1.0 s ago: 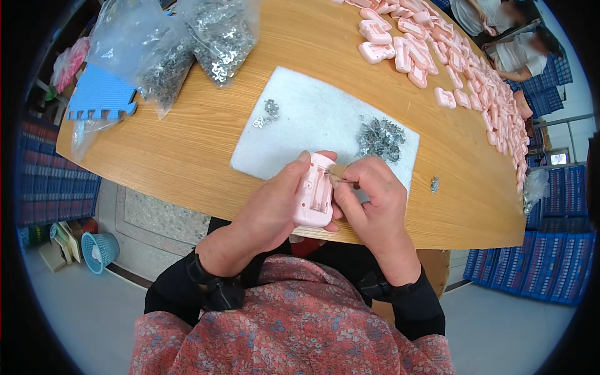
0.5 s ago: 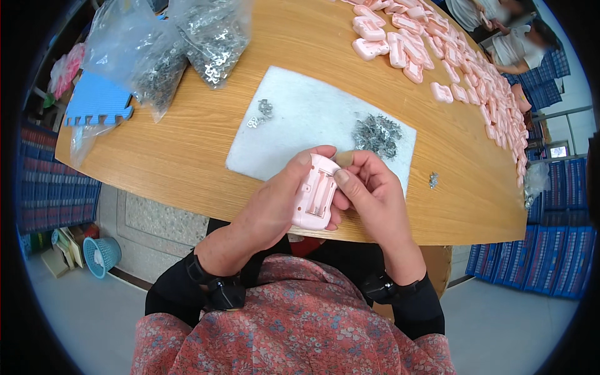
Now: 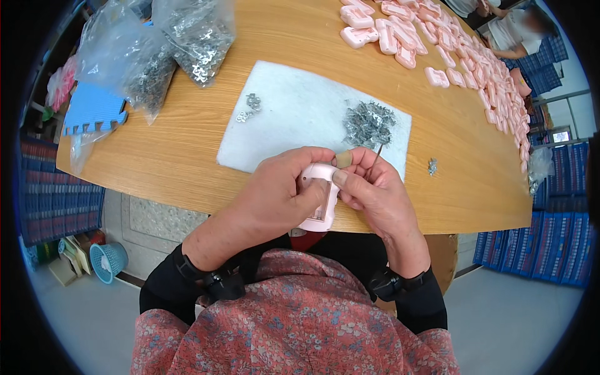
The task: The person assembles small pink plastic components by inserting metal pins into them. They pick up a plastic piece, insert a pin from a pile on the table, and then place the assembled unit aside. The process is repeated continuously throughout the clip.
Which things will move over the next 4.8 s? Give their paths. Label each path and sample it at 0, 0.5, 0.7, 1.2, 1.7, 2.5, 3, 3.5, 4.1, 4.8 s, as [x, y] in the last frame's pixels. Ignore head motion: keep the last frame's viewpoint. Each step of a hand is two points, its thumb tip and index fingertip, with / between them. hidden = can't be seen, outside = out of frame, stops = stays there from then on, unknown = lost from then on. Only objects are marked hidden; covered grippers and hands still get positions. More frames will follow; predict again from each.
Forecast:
pink plastic battery housing: [318, 197] [297, 183] [298, 184] [304, 189] [303, 170] [296, 172] [333, 168] [335, 166] [334, 168] [337, 199]
thin metal pick tool: [373, 165] [372, 166] [372, 166] [372, 167] [402, 182] [363, 162] [382, 186] [392, 172] [396, 169] [379, 189]
left hand: [317, 187]/[328, 162] [309, 155]/[332, 163] [311, 159]/[335, 165] [322, 168]/[343, 177] [302, 130]/[313, 127] [308, 155]/[319, 138] [359, 169]/[356, 150] [361, 173]/[356, 148] [362, 174]/[353, 147] [339, 151]/[364, 185]
right hand: [338, 174]/[339, 166] [337, 178]/[339, 157] [333, 177]/[335, 154] [335, 176]/[338, 171] [384, 173]/[388, 165] [364, 166]/[367, 159] [371, 177]/[377, 170] [371, 172]/[374, 160] [367, 174]/[367, 172] [362, 183]/[367, 178]

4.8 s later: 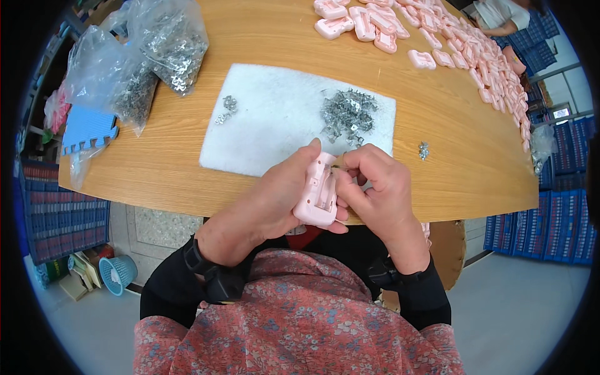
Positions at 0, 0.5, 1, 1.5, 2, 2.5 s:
pink plastic battery housing: [318, 191] [324, 200] [336, 210] [311, 192] [314, 196] [386, 227]
thin metal pick tool: [360, 177] [364, 178] [369, 178] [373, 179] [381, 184] hidden
small metal contact pin: [335, 168] hidden hidden hidden [340, 185] hidden
left hand: [315, 143]/[345, 175] [323, 148]/[355, 174] [331, 189]/[347, 162] [323, 173]/[346, 176] [330, 179]/[356, 163] [392, 207]/[399, 201]
right hand: [341, 173]/[346, 167] [347, 174]/[342, 167] [353, 182]/[350, 176] [337, 189]/[342, 171] [348, 192]/[345, 180] [410, 223]/[406, 211]

